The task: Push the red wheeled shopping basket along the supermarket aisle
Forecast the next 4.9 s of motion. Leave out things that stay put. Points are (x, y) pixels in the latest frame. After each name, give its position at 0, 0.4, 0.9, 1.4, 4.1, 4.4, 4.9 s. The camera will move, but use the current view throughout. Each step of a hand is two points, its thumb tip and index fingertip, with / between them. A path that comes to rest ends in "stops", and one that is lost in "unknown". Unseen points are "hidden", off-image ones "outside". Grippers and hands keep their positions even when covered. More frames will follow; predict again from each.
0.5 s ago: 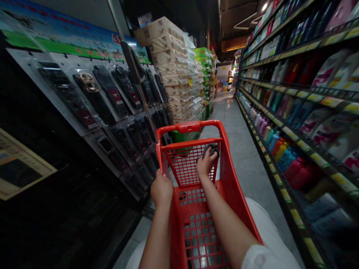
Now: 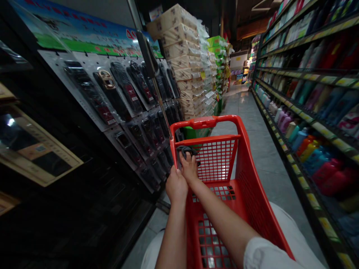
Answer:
dark grey cleaning cloth: (186, 153) (180, 158) (180, 164) (179, 159) (186, 180) (193, 168) (187, 146)
right hand: (185, 164)/(180, 152) (180, 168)/(175, 151) (179, 172)/(173, 161) (181, 171)/(175, 156) (186, 189)/(182, 175) (192, 177)/(190, 164) (185, 155)/(178, 150)

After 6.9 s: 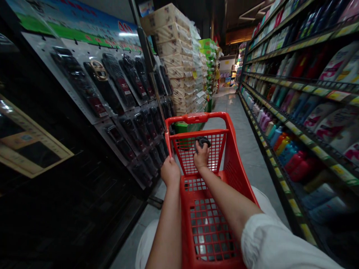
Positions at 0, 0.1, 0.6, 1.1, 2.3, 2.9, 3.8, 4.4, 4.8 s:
dark grey cleaning cloth: (203, 143) (190, 147) (219, 146) (203, 151) (198, 162) (218, 172) (186, 177) (188, 187) (195, 210)
right hand: (198, 152)/(196, 142) (189, 156)/(183, 149) (215, 153)/(215, 143) (204, 163)/(199, 153) (196, 172)/(193, 161) (216, 176)/(213, 172) (183, 184)/(181, 185) (193, 198)/(187, 198) (194, 230)/(190, 223)

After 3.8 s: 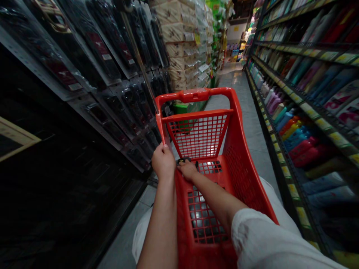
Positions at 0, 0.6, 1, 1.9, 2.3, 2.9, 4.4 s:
red plastic shopping basket: (205, 170) (207, 178) (208, 178) (206, 177) (206, 176) (207, 177) (204, 172)
dark grey cleaning cloth: (184, 162) (186, 173) (193, 196) (211, 161) (214, 161) (200, 168) (221, 130)
right hand: (181, 170)/(178, 170) (191, 184)/(184, 184) (191, 215)/(188, 208) (209, 165)/(205, 164) (211, 166)/(208, 165) (197, 177)/(191, 175) (214, 139)/(220, 126)

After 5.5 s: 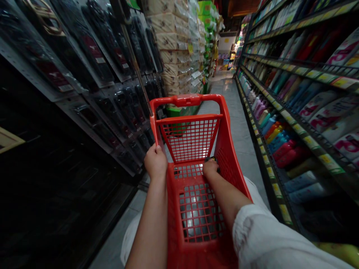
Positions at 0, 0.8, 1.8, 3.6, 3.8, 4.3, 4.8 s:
dark grey cleaning cloth: (211, 161) (211, 162) (203, 187) (171, 191) (165, 168) (169, 184) (164, 170)
right hand: (208, 165)/(210, 163) (205, 167)/(208, 165) (196, 180)/(196, 177) (166, 182)/(162, 182) (162, 170)/(158, 164) (165, 181)/(161, 179) (159, 181)/(155, 165)

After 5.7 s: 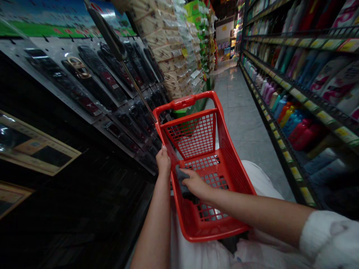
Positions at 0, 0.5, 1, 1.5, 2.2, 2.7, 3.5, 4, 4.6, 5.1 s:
dark grey cleaning cloth: (184, 180) (184, 180) (186, 188) (190, 180) (172, 173) (167, 154) (177, 187) (190, 221) (179, 177) (181, 183)
right hand: (181, 185)/(172, 172) (186, 189)/(180, 175) (179, 187)/(177, 186) (183, 177)/(179, 171) (175, 182)/(163, 174) (175, 162)/(162, 155) (187, 196)/(170, 197) (200, 230)/(182, 245) (179, 190)/(172, 168) (181, 194)/(172, 175)

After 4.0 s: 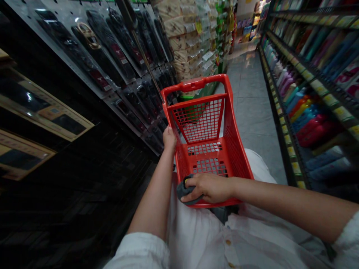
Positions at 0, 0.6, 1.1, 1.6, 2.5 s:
dark grey cleaning cloth: (188, 191) (181, 156) (182, 161) (191, 168) (183, 157)
right hand: (196, 198)/(180, 207) (180, 167)/(175, 147) (182, 171)/(175, 153) (190, 172)/(180, 168) (184, 163)/(178, 154)

